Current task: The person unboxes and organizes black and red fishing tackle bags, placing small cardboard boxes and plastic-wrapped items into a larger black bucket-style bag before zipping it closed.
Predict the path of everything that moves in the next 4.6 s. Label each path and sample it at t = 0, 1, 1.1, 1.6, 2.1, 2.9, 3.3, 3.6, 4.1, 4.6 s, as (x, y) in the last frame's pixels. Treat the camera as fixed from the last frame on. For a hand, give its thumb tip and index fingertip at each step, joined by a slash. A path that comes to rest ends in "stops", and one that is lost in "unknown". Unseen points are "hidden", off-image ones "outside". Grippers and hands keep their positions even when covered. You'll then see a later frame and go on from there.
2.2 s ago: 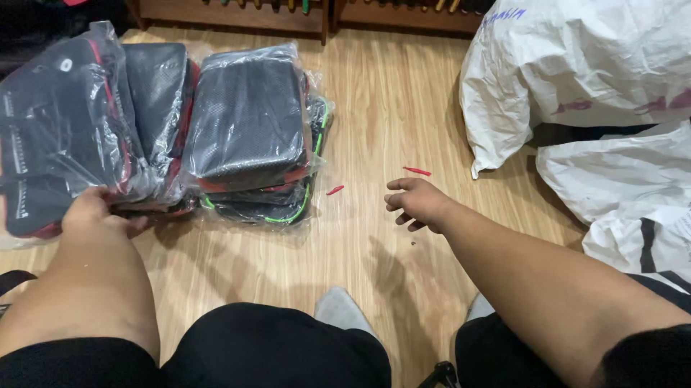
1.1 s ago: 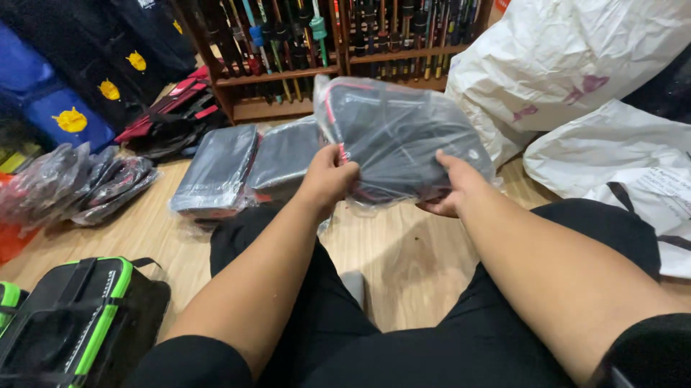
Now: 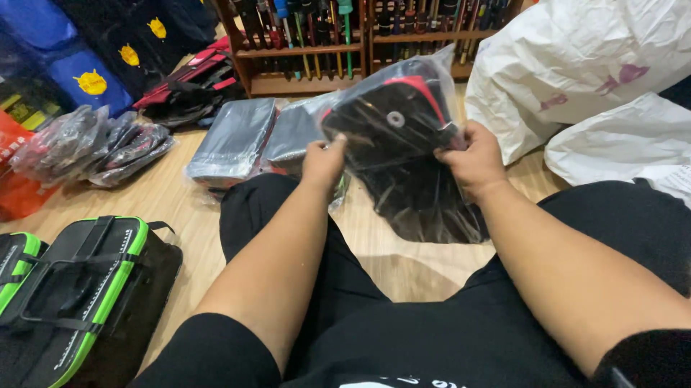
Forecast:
black tackle bag with red trim: (408, 151) (409, 152) (409, 163) (390, 136) (398, 126) (393, 146) (380, 141) (376, 153) (422, 186) (398, 175)
clear plastic wrapper: (408, 149) (415, 152) (416, 161) (390, 136) (398, 126) (393, 142) (378, 138) (372, 153) (419, 186) (394, 175)
left hand: (344, 137)/(329, 148) (319, 126)/(327, 147) (323, 124)/(332, 141) (329, 149)/(324, 133) (337, 145)/(315, 122) (343, 144)/(336, 155) (319, 126)/(316, 144) (291, 130)/(294, 146) (372, 141)/(370, 150) (380, 178)/(362, 142)
right hand: (438, 154)/(449, 141) (485, 117)/(451, 131) (482, 124)/(456, 128) (454, 153)/(447, 128) (462, 129)/(456, 115) (473, 122)/(458, 117) (451, 139)/(447, 104) (444, 158)/(451, 149) (456, 168)/(455, 167) (431, 156)/(441, 132)

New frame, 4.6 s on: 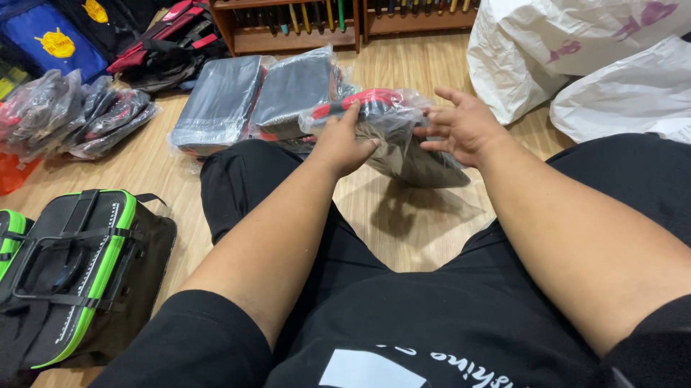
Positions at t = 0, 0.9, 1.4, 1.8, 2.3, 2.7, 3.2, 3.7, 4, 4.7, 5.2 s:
black tackle bag with red trim: (397, 138) (392, 138) (407, 158) (410, 160) (422, 143) (405, 151) (412, 196) (412, 189) (414, 186) (409, 187) (409, 183)
clear plastic wrapper: (393, 138) (388, 138) (405, 155) (410, 160) (422, 143) (405, 151) (412, 194) (410, 187) (412, 184) stops
left hand: (378, 142)/(359, 103) (377, 142)/(359, 107) (400, 165)/(380, 148) (380, 143)/(373, 140) (397, 137)/(390, 139) (394, 135)/(386, 139) (397, 143)/(393, 131) (393, 146)/(391, 140) (388, 143)/(386, 138) (398, 160)/(396, 156) (399, 144)/(398, 135)
right hand: (433, 116)/(444, 90) (415, 120)/(425, 123) (393, 138)/(401, 139) (392, 147)/(387, 134) (407, 147)/(418, 130) (422, 137)/(425, 130) (418, 138)/(410, 127) (417, 129)/(416, 132) (414, 117)/(413, 119) (413, 134)/(414, 135) (424, 123)/(425, 123)

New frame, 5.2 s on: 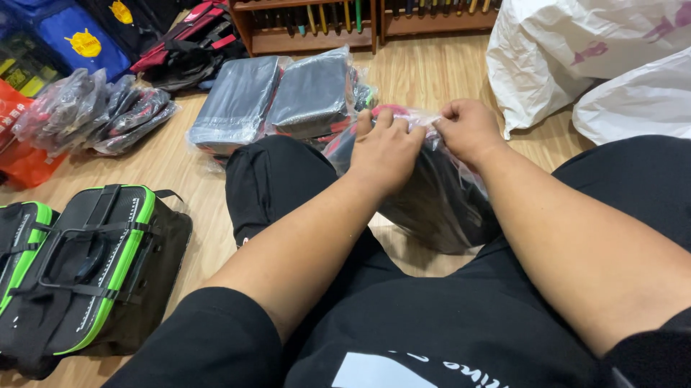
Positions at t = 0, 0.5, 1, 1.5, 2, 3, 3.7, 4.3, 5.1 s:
black tackle bag with red trim: (423, 183) (428, 186) (427, 189) (427, 185) (427, 189) (422, 178) (429, 180) (421, 177) (442, 165)
clear plastic wrapper: (423, 181) (426, 184) (427, 187) (427, 182) (427, 189) (425, 173) (429, 178) (421, 177) (447, 165)
left hand: (414, 144)/(414, 135) (410, 157)/(417, 140) (409, 153)/(409, 147) (405, 150)/(407, 147) (404, 149)/(404, 146) (395, 142)/(394, 141) (403, 157)/(402, 154) (422, 165)/(427, 162) (411, 167)/(412, 163)
right hand: (440, 124)/(441, 124) (444, 123)/(439, 113) (438, 132)/(430, 113) (447, 131)/(437, 115) (418, 164)/(417, 148) (448, 133)/(453, 129) (438, 141)/(440, 135) (429, 149)/(454, 123) (493, 112)/(491, 112)

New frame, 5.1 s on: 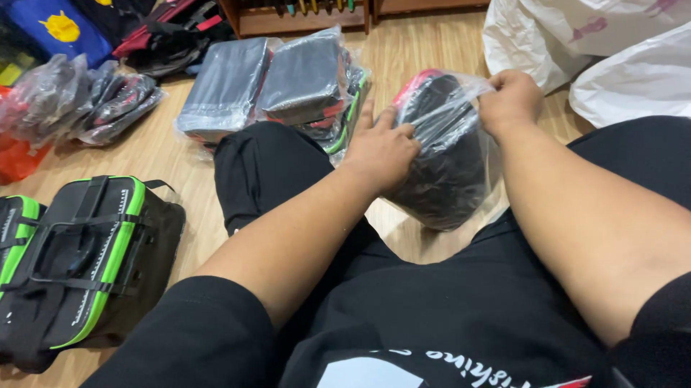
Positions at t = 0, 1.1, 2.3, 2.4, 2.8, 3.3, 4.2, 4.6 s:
black tackle bag with red trim: (437, 151) (413, 153) (439, 166) (436, 169) (441, 160) (455, 162) (412, 73) (392, 66)
clear plastic wrapper: (443, 151) (419, 153) (439, 158) (436, 162) (440, 171) (451, 167) (443, 71) (422, 66)
left hand: (406, 155)/(407, 150) (421, 183)/(415, 176) (413, 95)/(410, 96) (420, 105)/(384, 93) (394, 120)/(385, 87) (403, 95)/(402, 77) (298, 74)/(299, 95) (255, 68)/(260, 83)
right hand: (490, 94)/(488, 94) (450, 124)/(451, 124) (432, 114)/(454, 121) (418, 123)/(441, 131) (430, 99)/(428, 90) (449, 132)/(458, 117) (534, 53)/(524, 44) (509, 64)/(501, 68)

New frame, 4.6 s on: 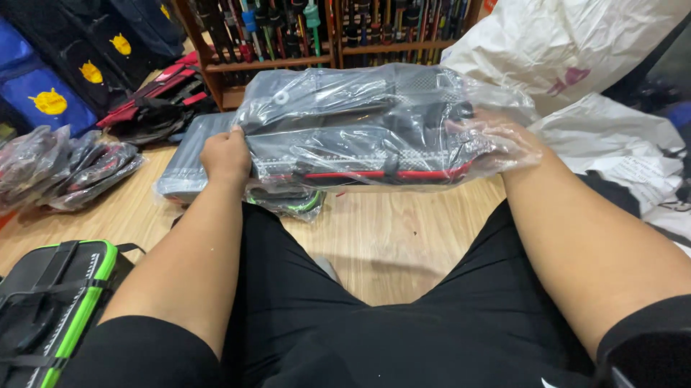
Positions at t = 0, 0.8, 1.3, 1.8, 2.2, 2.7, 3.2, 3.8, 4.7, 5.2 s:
black tackle bag with red trim: (358, 127) (427, 110) (427, 121) (386, 134) (382, 107) (411, 99) (439, 83) (487, 62) (419, 143) (413, 126)
clear plastic wrapper: (383, 127) (326, 123) (342, 132) (327, 138) (324, 115) (321, 132) (326, 148) (290, 151) (319, 191) (319, 191)
left hand: (237, 130)/(241, 143) (172, 143)/(179, 161) (257, 103)/(213, 101) (270, 106)/(274, 115) (255, 94)/(265, 106) (244, 109)/(243, 126) (279, 156)/(267, 149) (230, 145)/(206, 151) (343, 158)/(328, 163) (320, 148)/(313, 144)
right hand: (453, 125)/(448, 128) (546, 71)/(530, 63) (545, 77)/(528, 81) (486, 89)/(480, 106) (475, 67)/(463, 87) (504, 80)/(503, 88) (541, 60)/(528, 65) (588, 73)/(570, 71) (499, 116)/(512, 126) (500, 99)/(506, 109)

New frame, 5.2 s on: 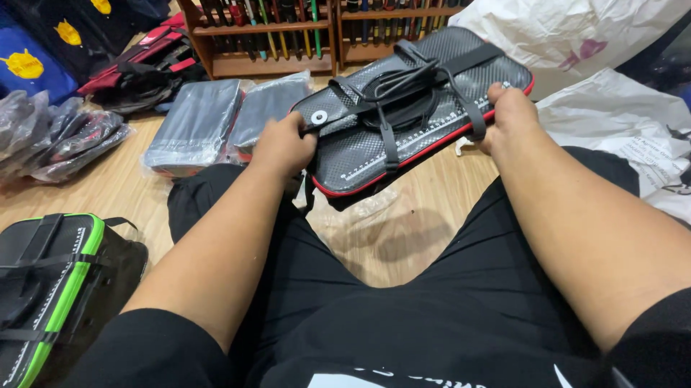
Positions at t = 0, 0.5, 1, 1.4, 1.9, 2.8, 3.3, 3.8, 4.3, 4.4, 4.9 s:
black tackle bag with red trim: (408, 113) (408, 140) (422, 182) (426, 183) (428, 179) (404, 164) (397, 150) (402, 154) (389, 149) (390, 145) (385, 153)
left hand: (312, 136)/(304, 132) (309, 98)/(299, 109) (273, 92)/(270, 85) (248, 100)/(233, 91) (266, 99)/(261, 96) (394, 187)/(374, 143) (347, 137)/(344, 129) (386, 202)/(401, 188) (377, 154)/(376, 150) (374, 156)/(374, 148) (367, 150)/(352, 154)
right hand: (498, 86)/(504, 97) (478, 91)/(479, 89) (456, 143)/(462, 147) (473, 145)/(501, 134) (484, 137)/(488, 119) (454, 89)/(459, 78) (473, 95)/(471, 98) (473, 98)/(471, 102) (444, 79)/(472, 72) (417, 88)/(440, 76) (448, 71)/(445, 115)

